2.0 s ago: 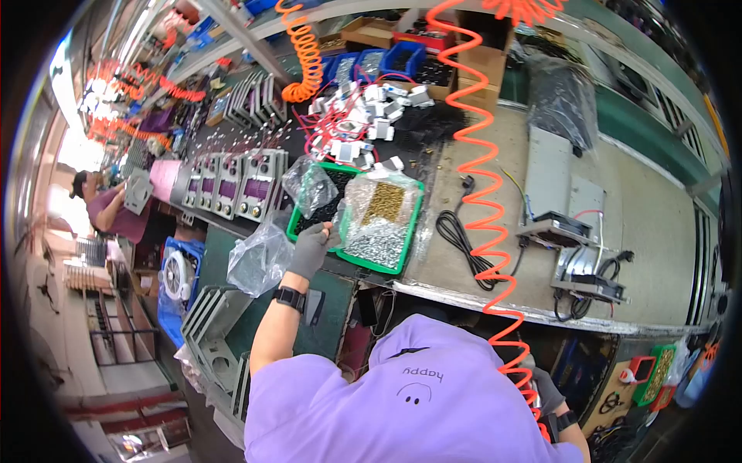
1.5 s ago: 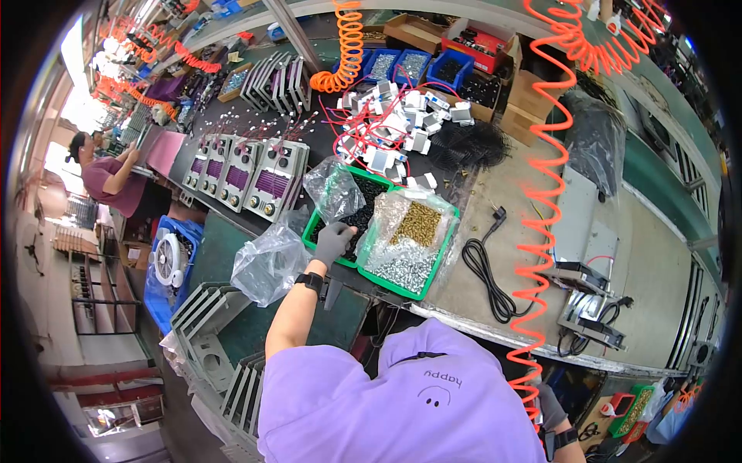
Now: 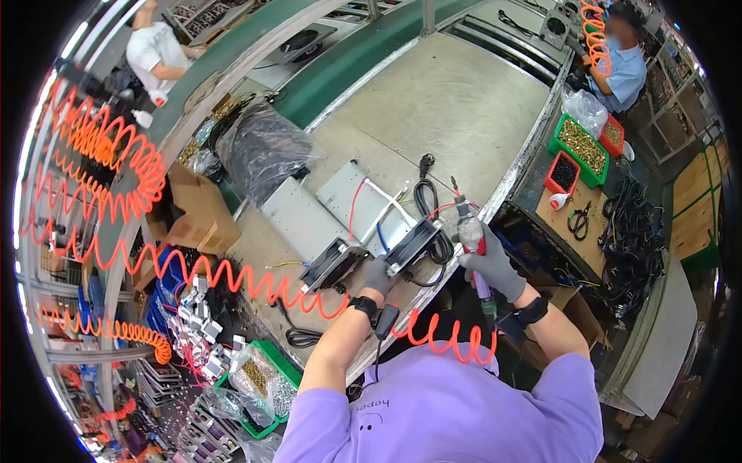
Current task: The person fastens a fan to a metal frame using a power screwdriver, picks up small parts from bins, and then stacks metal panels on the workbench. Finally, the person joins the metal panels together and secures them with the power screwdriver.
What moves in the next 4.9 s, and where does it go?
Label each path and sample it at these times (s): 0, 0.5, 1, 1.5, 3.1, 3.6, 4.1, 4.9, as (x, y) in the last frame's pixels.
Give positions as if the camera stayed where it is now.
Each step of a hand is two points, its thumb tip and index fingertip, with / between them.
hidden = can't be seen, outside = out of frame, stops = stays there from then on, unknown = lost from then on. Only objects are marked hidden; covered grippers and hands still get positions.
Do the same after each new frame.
red and silver power screwdriver: (473, 241) (450, 207) (508, 188) (600, 169) (422, 277) (389, 285) (416, 279) (380, 311)
metal frame with fan and power cord: (380, 226) (387, 217) (407, 215) (437, 190) (432, 199) stops
gray panel with purple grille: hidden hidden hidden hidden (221, 428) (215, 431) (176, 371) (186, 298)
left hand: (391, 264)/(389, 263) (390, 257)/(391, 256) (395, 228)/(398, 230) (455, 178)/(464, 175) (231, 444)/(234, 443) (224, 453)/(220, 451) (187, 425)/(179, 403) (292, 326)/(250, 319)
right hand: (461, 259)/(464, 230) (437, 211)/(432, 195) (501, 190)/(497, 179) (596, 182)/(589, 148) (404, 290)/(410, 259) (380, 300)/(379, 263) (404, 292)/(405, 276) (374, 326)/(370, 310)

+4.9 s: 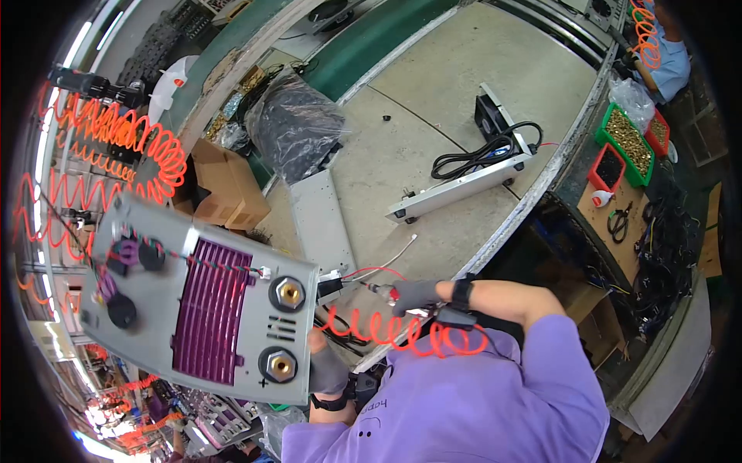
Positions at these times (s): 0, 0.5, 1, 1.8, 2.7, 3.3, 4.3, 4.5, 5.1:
red and silver power screwdriver: (408, 300) (445, 281) (474, 195) (520, 203) (558, 239) (486, 256) (562, 355) (599, 327) (640, 317)
gray panel with purple grille: (203, 303) (350, 203) (377, 176) (392, 208) stops
small black rubber foot: (386, 118) (386, 118) (386, 118) (386, 118) (328, 122) hidden hidden hidden hidden
left hand: (312, 331)/(269, 322) (382, 236)/(355, 222) (400, 219)/(376, 198) (384, 115)/(384, 102) (330, 127)/(330, 114) (237, 378)/(234, 371) (188, 327)/(184, 311) (538, 239)/(544, 211) (606, 171)/(613, 163)
right hand: (401, 316)/(398, 297) (440, 298)/(442, 288) (467, 215)/(463, 176) (528, 218)/(500, 198) (561, 253)/(544, 220) (485, 261)/(473, 239) (564, 344)/(565, 337) (597, 324)/(599, 307) (638, 321)/(639, 298)

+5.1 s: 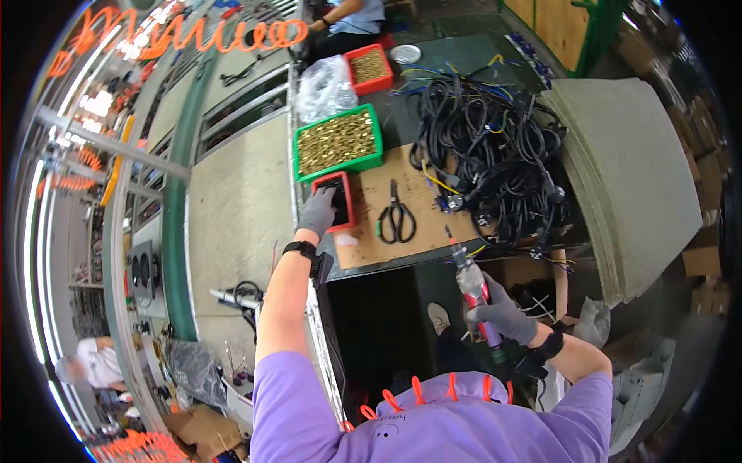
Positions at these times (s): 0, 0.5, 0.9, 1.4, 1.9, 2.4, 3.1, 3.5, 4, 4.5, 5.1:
red and silver power screwdriver: (478, 301) (471, 298) (380, 339) (336, 390) (334, 409) (331, 416) (326, 414) (323, 411) (323, 409) (323, 409) (342, 397)
left hand: (332, 207)/(332, 189) (319, 183)/(323, 185) (289, 303)/(298, 299) (277, 378)/(285, 373) (284, 399)/(289, 391) (271, 419)/(260, 401) (279, 412)/(273, 402) (280, 412)/(274, 405) (280, 411)/(273, 404) (277, 411)/(267, 398) (279, 370)/(287, 368)
right hand: (471, 317)/(463, 280) (463, 319)/(465, 278) (383, 361)/(375, 329) (343, 407)/(329, 380) (339, 423)/(328, 400) (338, 428)/(329, 409) (331, 426)/(323, 407) (329, 423)/(321, 403) (330, 420)/(321, 400) (332, 420)/(324, 402) (345, 414)/(337, 389)

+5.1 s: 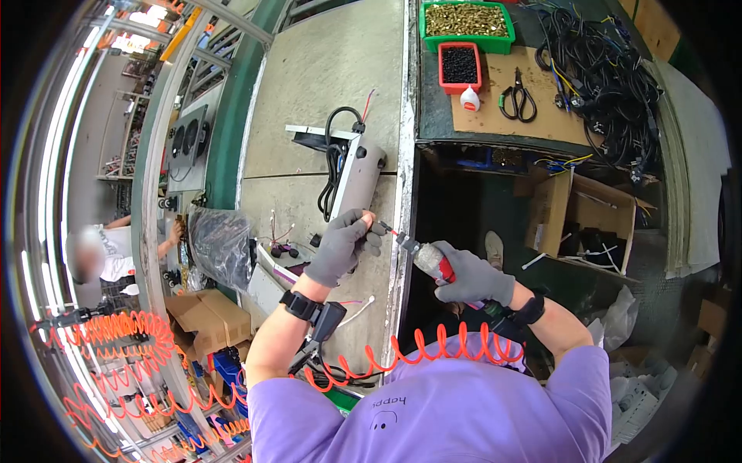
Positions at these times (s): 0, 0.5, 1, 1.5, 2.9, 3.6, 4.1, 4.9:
red and silver power screwdriver: (441, 267) (428, 277) (398, 297) (377, 309) (369, 309) (481, 269) (575, 234) (539, 236)
gray panel with purple grille: (284, 264) (284, 264) (284, 264) (281, 269) (280, 269) (294, 280) stops
left hand: (366, 216)/(376, 217) (357, 236)/(367, 235) (322, 267)/(329, 259) (315, 295)/(318, 277) (311, 293)/(320, 278) (388, 114)/(394, 101) (457, 73)/(458, 64) (437, 108)/(441, 113)
right hand: (441, 291)/(434, 257) (430, 301)/(419, 265) (401, 319)/(390, 286) (384, 327)/(376, 299) (377, 326)/(370, 298) (483, 293)/(476, 260) (574, 255)/(569, 229) (538, 256)/(535, 228)

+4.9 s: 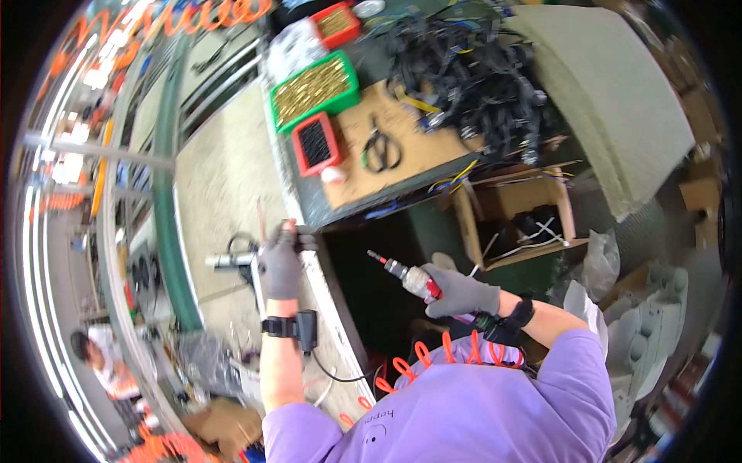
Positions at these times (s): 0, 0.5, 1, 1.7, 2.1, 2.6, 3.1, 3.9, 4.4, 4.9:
red and silver power screwdriver: (427, 287) (385, 350) (384, 364) (360, 347) (389, 347) (388, 348) (388, 351) (384, 349) (384, 358) (383, 357)
metal frame with fan and power cord: (255, 278) (255, 278) (255, 278) (255, 278) (275, 342) (280, 340) (281, 339) (284, 338) stops
left hand: (288, 223)/(297, 221) (306, 366)/(312, 360) (310, 383)/(316, 377) (295, 377)/(286, 367) (318, 384)/(315, 377) stops
right hand: (429, 308)/(423, 279) (373, 387)/(356, 364) (369, 399)/(353, 377) (349, 375)/(345, 356) (379, 373)/(368, 355) (382, 368)/(371, 352) (380, 373)/(370, 355) (379, 371)/(370, 354) (378, 384)/(365, 365) (378, 382)/(364, 363)

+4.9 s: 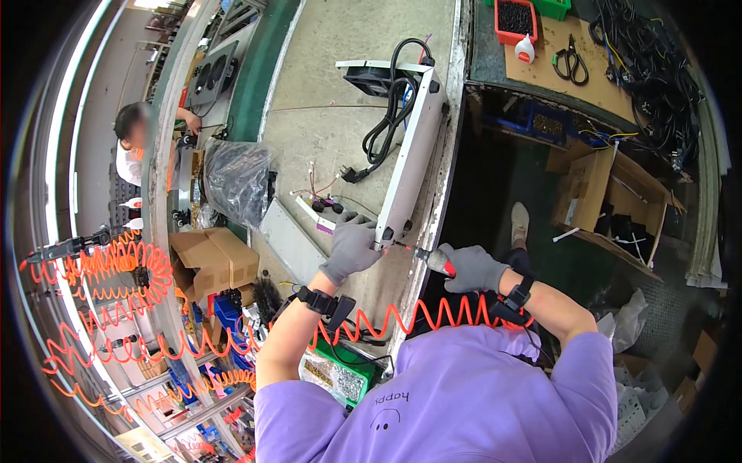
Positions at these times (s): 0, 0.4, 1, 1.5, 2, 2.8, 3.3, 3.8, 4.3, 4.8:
red and silver power screwdriver: (445, 265) (445, 266) (462, 267) (344, 264) (337, 243) (337, 243) (337, 243) (334, 243) (363, 242) (238, 159)
metal frame with fan and power cord: (414, 153) (412, 153) (405, 156) (345, 197) (359, 130) outside (377, 10) stops
gray panel with purple grille: (328, 223) (328, 222) (327, 223) (291, 257) (299, 215) outside outside stops
bundled black power cord: (361, 332) (361, 332) (361, 332) (361, 332) (361, 332) (361, 332) (361, 332) (361, 332) (361, 332) (345, 325)
left hand: (383, 249)/(382, 237) (384, 248)/(383, 237) (381, 252)/(379, 232) (311, 329)/(323, 310) (426, 237)/(436, 235) outside (360, 107)/(351, 98) (344, 352)/(340, 348) (317, 337)/(310, 331) (355, 342)/(348, 338)
right hand: (451, 283)/(446, 252) (446, 286)/(437, 266) (462, 295)/(456, 271) (334, 307)/(318, 278) (368, 195)/(357, 190) outside (363, 109)/(364, 112) (341, 258)/(329, 234) (367, 259)/(363, 246) (217, 156)/(224, 166)

